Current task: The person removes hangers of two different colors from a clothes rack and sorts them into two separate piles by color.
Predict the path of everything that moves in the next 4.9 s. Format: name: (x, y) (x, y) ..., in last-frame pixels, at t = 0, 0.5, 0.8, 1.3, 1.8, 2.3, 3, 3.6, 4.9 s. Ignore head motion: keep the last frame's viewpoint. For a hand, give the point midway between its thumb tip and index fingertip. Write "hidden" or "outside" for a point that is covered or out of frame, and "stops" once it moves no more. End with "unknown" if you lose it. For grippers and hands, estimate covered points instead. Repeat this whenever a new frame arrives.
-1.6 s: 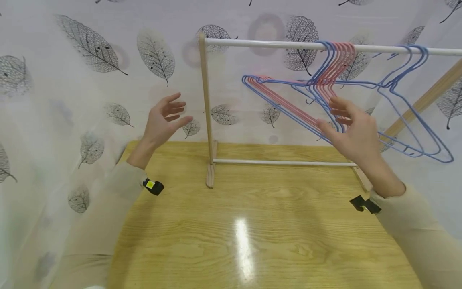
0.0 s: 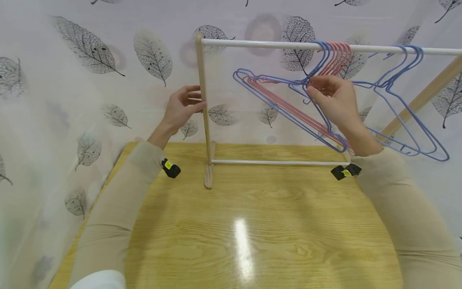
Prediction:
blue wire hanger: (299, 96) (289, 96) (285, 96) (285, 99) (293, 98) (303, 105) (297, 147) (264, 184) (207, 215)
right hand: (309, 84) (300, 83) (294, 85) (287, 83) (295, 73) (306, 82) (299, 126) (267, 165) (207, 197)

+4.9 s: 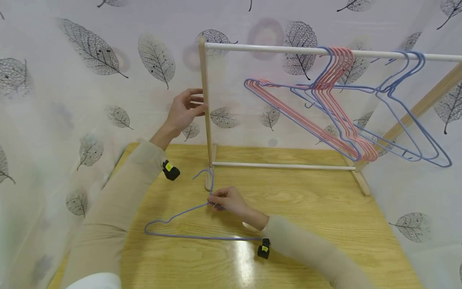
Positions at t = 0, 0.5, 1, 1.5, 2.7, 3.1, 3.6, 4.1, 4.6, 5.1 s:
blue wire hanger: (208, 218) (199, 219) stops
blue wire hanger: (309, 104) (309, 104) (309, 104) (309, 104) (309, 104) (309, 104) (309, 104) (309, 104) (307, 103) (297, 99)
right hand: (208, 200) (199, 202) (199, 203) (204, 200) (247, 153) (273, 128) (311, 97) (326, 82) (323, 87) (309, 85)

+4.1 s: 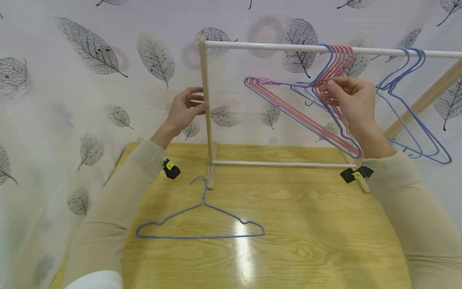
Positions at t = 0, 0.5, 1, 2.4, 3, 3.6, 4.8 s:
blue wire hanger: (310, 103) (307, 101) (297, 97) (302, 94) (309, 112) (286, 158) (238, 202)
right hand: (327, 80) (323, 85) (310, 83) (307, 72) (313, 90) (288, 138) (240, 185)

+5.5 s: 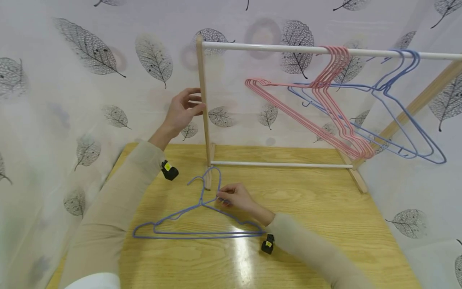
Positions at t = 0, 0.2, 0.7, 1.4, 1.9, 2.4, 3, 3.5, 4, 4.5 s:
blue wire hanger: (214, 212) (212, 213) (205, 215) (200, 216) stops
right hand: (216, 195) (214, 196) (207, 197) (202, 198) (210, 187) (223, 170) (251, 141) (283, 114) (312, 91) (326, 82)

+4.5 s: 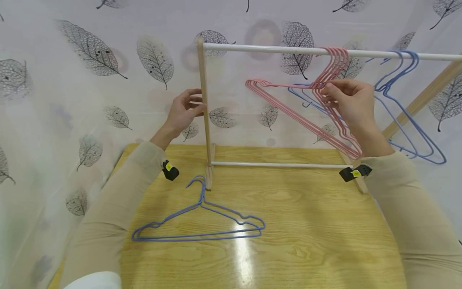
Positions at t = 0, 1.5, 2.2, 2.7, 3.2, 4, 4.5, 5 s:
pink wire hanger: (308, 104) (296, 104) (306, 103) (307, 125) (297, 160) (294, 194) (305, 200) (305, 202)
right hand: (326, 83) (300, 84) (314, 77) (313, 102) (301, 139) (299, 175) (309, 183) (309, 188)

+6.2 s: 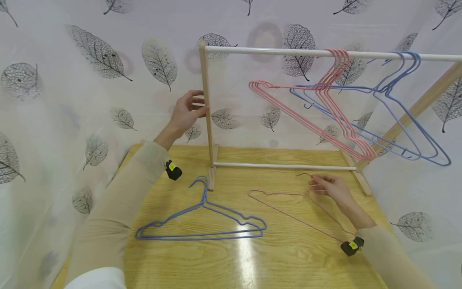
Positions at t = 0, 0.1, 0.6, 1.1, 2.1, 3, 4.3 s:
pink wire hanger: (312, 106) (312, 106) (312, 106) (312, 106) (312, 106) (306, 103) (301, 104)
right hand: (312, 177) (310, 173) (304, 147) (304, 117) (329, 80) (319, 86) (307, 80)

